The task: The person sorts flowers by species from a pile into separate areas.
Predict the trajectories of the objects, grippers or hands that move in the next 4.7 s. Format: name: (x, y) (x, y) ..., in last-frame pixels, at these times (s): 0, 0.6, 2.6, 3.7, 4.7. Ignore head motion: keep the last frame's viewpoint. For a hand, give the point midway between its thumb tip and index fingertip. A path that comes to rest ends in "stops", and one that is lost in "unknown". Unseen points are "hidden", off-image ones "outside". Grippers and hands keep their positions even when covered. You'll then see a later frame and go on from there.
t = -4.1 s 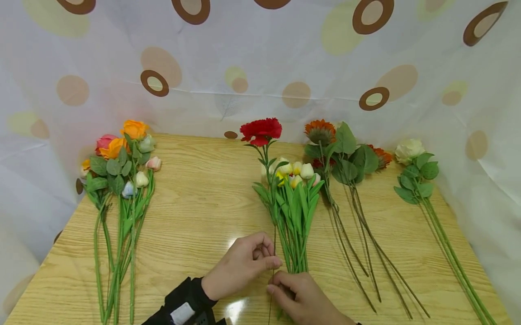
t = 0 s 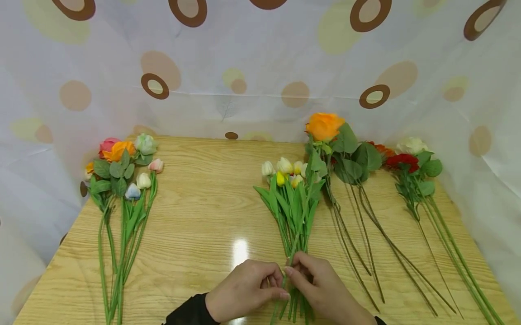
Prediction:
orange rose: (317, 162) (302, 159) (434, 187) stops
pale pink tulip: (151, 195) (151, 195) (190, 189) (279, 184) (301, 192)
left hand: (289, 289) (254, 257) (194, 236) (281, 261) (140, 244)
right hand: (292, 268) (302, 265) (419, 247) (291, 271) (308, 261)

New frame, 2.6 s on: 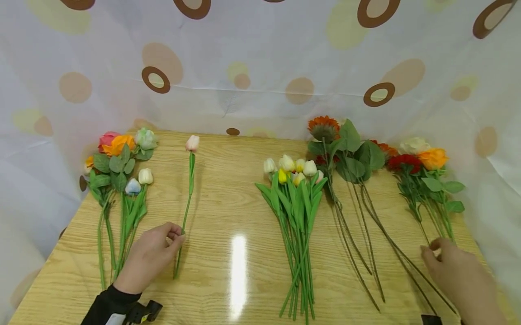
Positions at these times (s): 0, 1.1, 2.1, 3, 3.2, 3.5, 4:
pale pink tulip: (190, 185) (282, 182) (303, 190) stops
pink rose: (112, 162) (112, 162) (112, 162) (111, 161) (115, 160) (127, 160) (175, 158)
left hand: (195, 233) (282, 259) (140, 241) (146, 227) (145, 220) (160, 225) (171, 226)
right hand: (421, 248) (292, 270) (309, 260) (315, 256) stops

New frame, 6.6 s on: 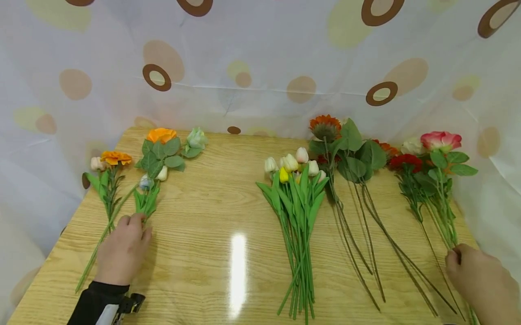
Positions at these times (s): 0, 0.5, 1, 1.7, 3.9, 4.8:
pink rose: (443, 172) (436, 177) (434, 177) stops
orange rose: (157, 158) (160, 158) (174, 145) (244, 149) (419, 169) (412, 167)
pale green rose: (181, 155) (181, 155) (181, 155) (181, 155) (181, 155) (172, 143)
left hand: (162, 221) (143, 232) (156, 225) (223, 237) (122, 224) (139, 216)
right hand: (454, 257) (449, 269) (447, 258) (368, 241) (446, 274) (448, 263)

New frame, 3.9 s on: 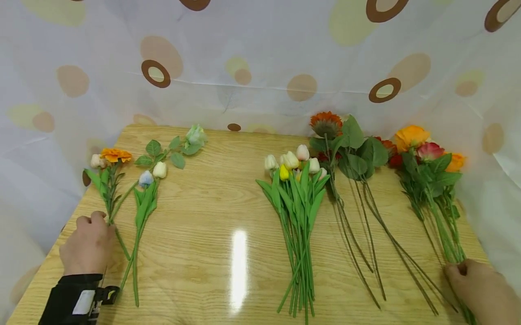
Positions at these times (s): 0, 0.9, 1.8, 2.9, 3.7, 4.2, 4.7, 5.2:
pale green rose: (172, 153) (170, 139) (253, 129) (346, 123) (438, 147) (426, 153) (422, 156) (422, 156)
blue tulip: (143, 209) (143, 209) (143, 209) (143, 209) (143, 209) (147, 210) (153, 197) (234, 212)
left hand: (122, 222) (139, 214) (260, 242) (247, 235) (154, 236) (155, 239) (163, 226) (248, 246)
right hand: (447, 273) (449, 262) (324, 257) (328, 260) (440, 258) (453, 274) (436, 249) (299, 272)

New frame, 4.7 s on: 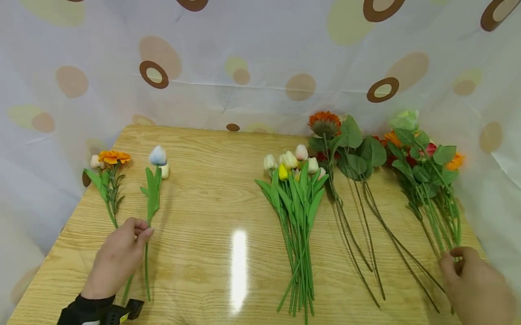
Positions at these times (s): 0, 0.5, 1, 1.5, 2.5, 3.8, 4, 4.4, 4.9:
blue tulip: (152, 197) (233, 213) (268, 221) (308, 199) (299, 206) stops
cream white tulip: (158, 198) (158, 198) (158, 198) (158, 198) (155, 205) (270, 220) (266, 217) (310, 200) (311, 201)
left hand: (162, 226) (247, 246) (280, 258) (207, 225) (157, 232) (277, 262) (275, 257) (213, 224) (133, 232)
right hand: (435, 248) (298, 271) (283, 284) (312, 254) (314, 255) (276, 285) (279, 282) (309, 258) (308, 256)

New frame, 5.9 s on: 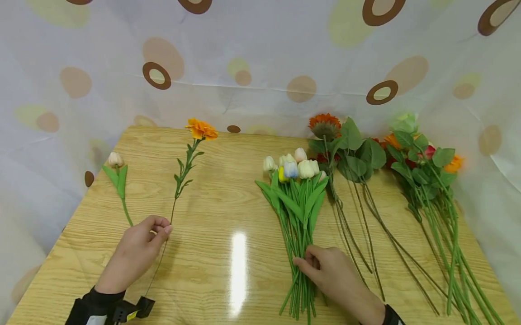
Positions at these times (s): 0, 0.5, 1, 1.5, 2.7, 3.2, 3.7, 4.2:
orange marigold: (188, 162) (265, 167) (274, 167) (336, 146) hidden (452, 176) stops
pale pink tulip with two leaves: (120, 187) (120, 187) (120, 187) (120, 187) (136, 185) (162, 180) (228, 165) (291, 174)
left hand: (180, 224) (256, 251) (281, 259) (208, 224) (143, 238) (168, 227) (237, 231) (296, 250)
right hand: (305, 260) (280, 276) (285, 281) (346, 246) unknown

